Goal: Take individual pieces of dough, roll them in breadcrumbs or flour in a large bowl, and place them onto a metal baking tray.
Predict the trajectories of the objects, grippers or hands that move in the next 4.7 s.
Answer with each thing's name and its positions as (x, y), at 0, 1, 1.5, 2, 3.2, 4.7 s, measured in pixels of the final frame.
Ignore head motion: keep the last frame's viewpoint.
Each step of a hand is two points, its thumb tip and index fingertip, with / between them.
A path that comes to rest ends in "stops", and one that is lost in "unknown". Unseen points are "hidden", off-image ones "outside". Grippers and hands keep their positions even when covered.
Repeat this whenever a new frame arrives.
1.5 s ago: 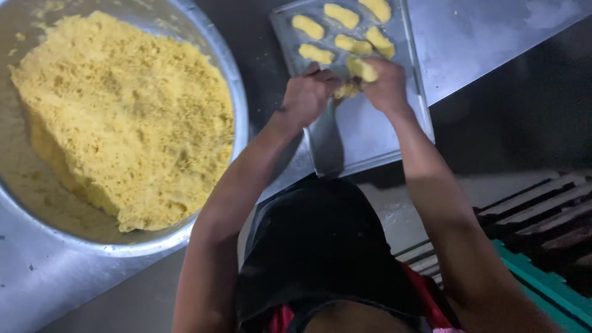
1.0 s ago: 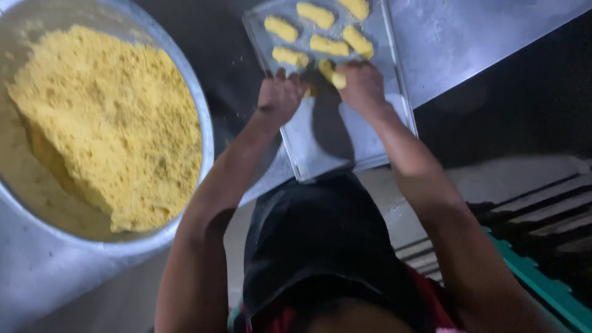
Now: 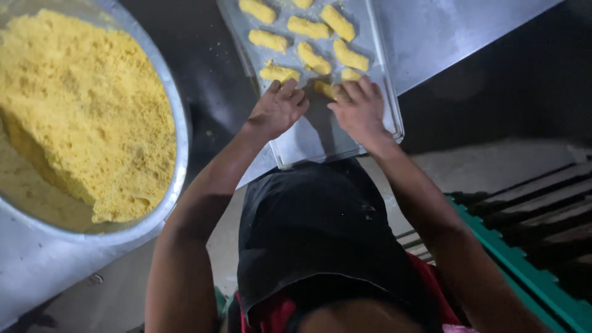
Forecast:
metal baking tray: (310, 60) (310, 60) (310, 60) (310, 60) (310, 60) (284, 50)
bunch of crumb-coated dough pieces: (348, 78) (330, 54) stops
bunch of crumb-coated dough pieces: hidden hidden hidden (87, 125) (217, 129) (325, 76)
bunch of crumb-coated dough pieces: hidden hidden hidden hidden (176, 126) (251, 98)
left hand: (299, 111)/(303, 101) (134, 173)/(120, 165) (134, 169)/(137, 155) (120, 163)/(126, 154) (181, 145)/(178, 130) (244, 133)/(241, 136)
right hand: (340, 101)/(338, 89) (338, 32)/(345, 16) (179, 107)/(181, 91) (78, 115)/(78, 99) (219, 134)/(217, 118) (372, 106)/(380, 108)

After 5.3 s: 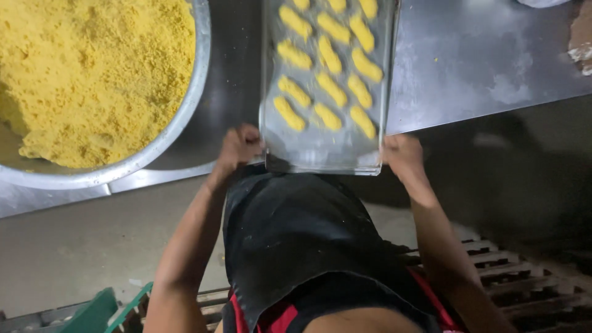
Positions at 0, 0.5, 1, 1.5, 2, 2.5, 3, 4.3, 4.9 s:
metal baking tray: (326, 65) (301, 39) (265, 2) outside hidden hidden hidden hidden hidden
metal baking tray: hidden (331, 86) (357, 86) (321, 84) stops
bunch of crumb-coated dough pieces: hidden hidden hidden hidden hidden hidden hidden (137, 65) (165, 36)
left hand: (263, 144)/(258, 139) (258, 136)/(256, 135) (286, 155)/(280, 150) (102, 106)/(83, 109) (95, 111)/(92, 130) (89, 112)/(110, 137) (38, 78)/(81, 75) (82, 68)/(59, 63) (56, 66)/(44, 67)
right hand: (380, 146)/(381, 139) (389, 129)/(393, 125) (390, 154)/(391, 161) (187, 105)/(183, 82) (180, 89)/(203, 77) (168, 86)/(179, 94) (138, 45)/(144, 57) (117, 66)/(123, 46) (146, 40)/(164, 26)

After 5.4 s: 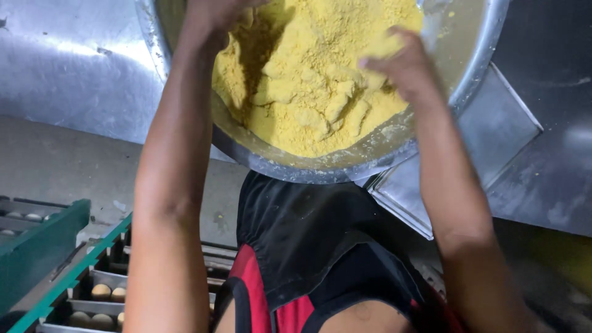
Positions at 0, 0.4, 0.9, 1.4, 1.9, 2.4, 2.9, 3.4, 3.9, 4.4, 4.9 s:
bunch of crumb-coated dough pieces: (381, 54) (370, 83) (371, 116) (451, 150) (449, 151) (456, 174) (444, 173) (477, 127) stops
bunch of crumb-coated dough pieces: hidden hidden (388, 107) (459, 149) (451, 149) (479, 119) stops
bunch of crumb-coated dough pieces: hidden hidden hidden hidden hidden hidden hidden hidden (311, 91) (289, 51) (275, 99)
bunch of crumb-coated dough pieces: hidden hidden hidden hidden hidden hidden hidden hidden (258, 59) (232, 3) outside
right hand: (360, 59)/(373, 33) (353, 89)/(361, 71) (386, 123)/(379, 99) (458, 158)/(470, 155) (454, 160)/(467, 158) (461, 189)/(476, 183) (440, 173)/(449, 168) (477, 158)/(488, 151) (303, 100)/(312, 75) (277, 62)/(289, 40) (266, 106)/(275, 88)

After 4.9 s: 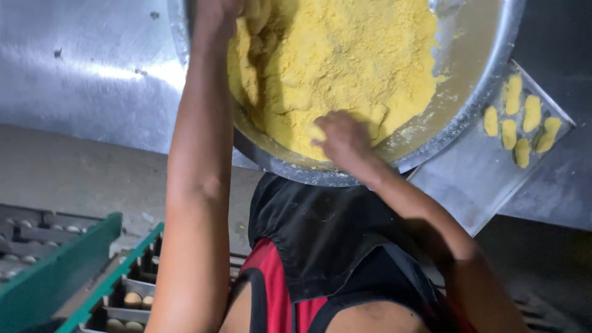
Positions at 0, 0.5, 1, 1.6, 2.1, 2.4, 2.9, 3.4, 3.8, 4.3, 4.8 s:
bunch of crumb-coated dough pieces: (319, 134) (291, 144) (496, 177) (492, 187) (512, 220) (508, 214) (528, 207) (531, 182) stops
bunch of crumb-coated dough pieces: (248, 19) (214, 10) (471, 123) (465, 179) (454, 192) (464, 193) (496, 156) stops
crumb-coated dough piece: hidden hidden hidden hidden hidden hidden hidden (371, 104) (253, 83) (279, 98) (476, 187)
bunch of crumb-coated dough pieces: hidden hidden hidden hidden hidden hidden hidden hidden (363, 133) (321, 128) (494, 186)
left hand: (244, 21)/(230, 16) (233, 8)/outside (478, 143)/(493, 124) (464, 179)/(470, 177) (474, 211)/(481, 208) (462, 196)/(472, 187) (481, 199)/(494, 193) (360, 115)/(363, 108) (271, 103)/(260, 89) (292, 117)/(282, 91) (461, 190)/(480, 188)
right hand: (312, 142)/(318, 125) (303, 157)/(299, 152) (494, 176)/(490, 161) (489, 193)/(503, 184) (506, 229)/(523, 219) (498, 219)/(512, 214) (513, 202)/(523, 198) (395, 150)/(392, 146) (357, 156)/(351, 142) (327, 140)/(324, 136) (479, 194)/(488, 177)

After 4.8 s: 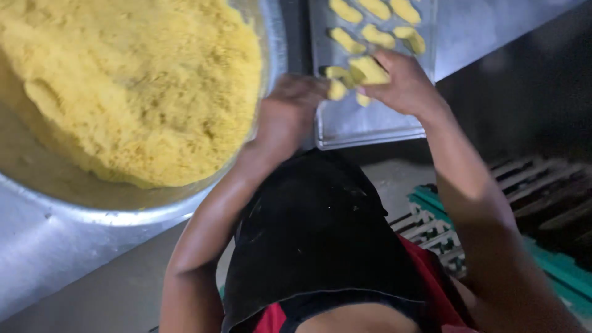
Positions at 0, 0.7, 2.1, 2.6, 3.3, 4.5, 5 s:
metal baking tray: (372, 56) (372, 56) (367, 34) outside hidden hidden hidden
metal baking tray: hidden hidden hidden (372, 49) (382, 36) (373, 28) (373, 28)
crumb-coated dough piece: (336, 89) (325, 97) (325, 105) (325, 105) hidden hidden hidden
bunch of crumb-coated dough pieces: (368, 74) (404, 85) (402, 99) (402, 99) hidden hidden hidden
bunch of crumb-coated dough pieces: hidden hidden hidden hidden hidden (89, 65) (97, 99)
left hand: (310, 104)/(323, 91) (367, 108)/(375, 94) (300, 124)/(295, 126) (285, 63)/(277, 53) (329, 109)/(313, 108) (78, 56)/(82, 60) (84, 95)/(76, 87)
right hand: (353, 92)/(354, 69) (412, 95)/(416, 76) (427, 119)/(431, 114) (413, 25)/(412, 14) (425, 89)/(431, 89) (198, 101)/(166, 76) (195, 89)/(185, 63)

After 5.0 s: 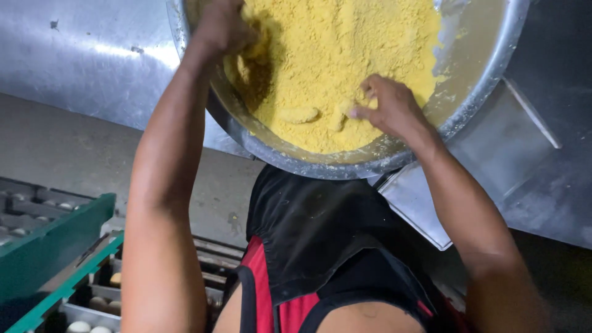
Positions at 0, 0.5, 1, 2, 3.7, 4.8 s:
bunch of crumb-coated dough pieces: (254, 42) (248, 38) (273, 21) (532, 119) (494, 140) (522, 114)
bunch of crumb-coated dough pieces: (365, 100) (383, 96) (386, 100) (563, 169) (523, 171) (550, 150)
left hand: (250, 31)/(248, 18) (262, 21)/(241, 12) (282, 37)/(272, 10) (502, 132)/(514, 110) (464, 127)/(474, 128) (323, 121)/(331, 104)
right hand: (354, 113)/(364, 88) (377, 86)/(388, 74) (364, 101)/(378, 87) (523, 155)/(521, 141) (492, 175)/(504, 172) (370, 54)/(370, 29)

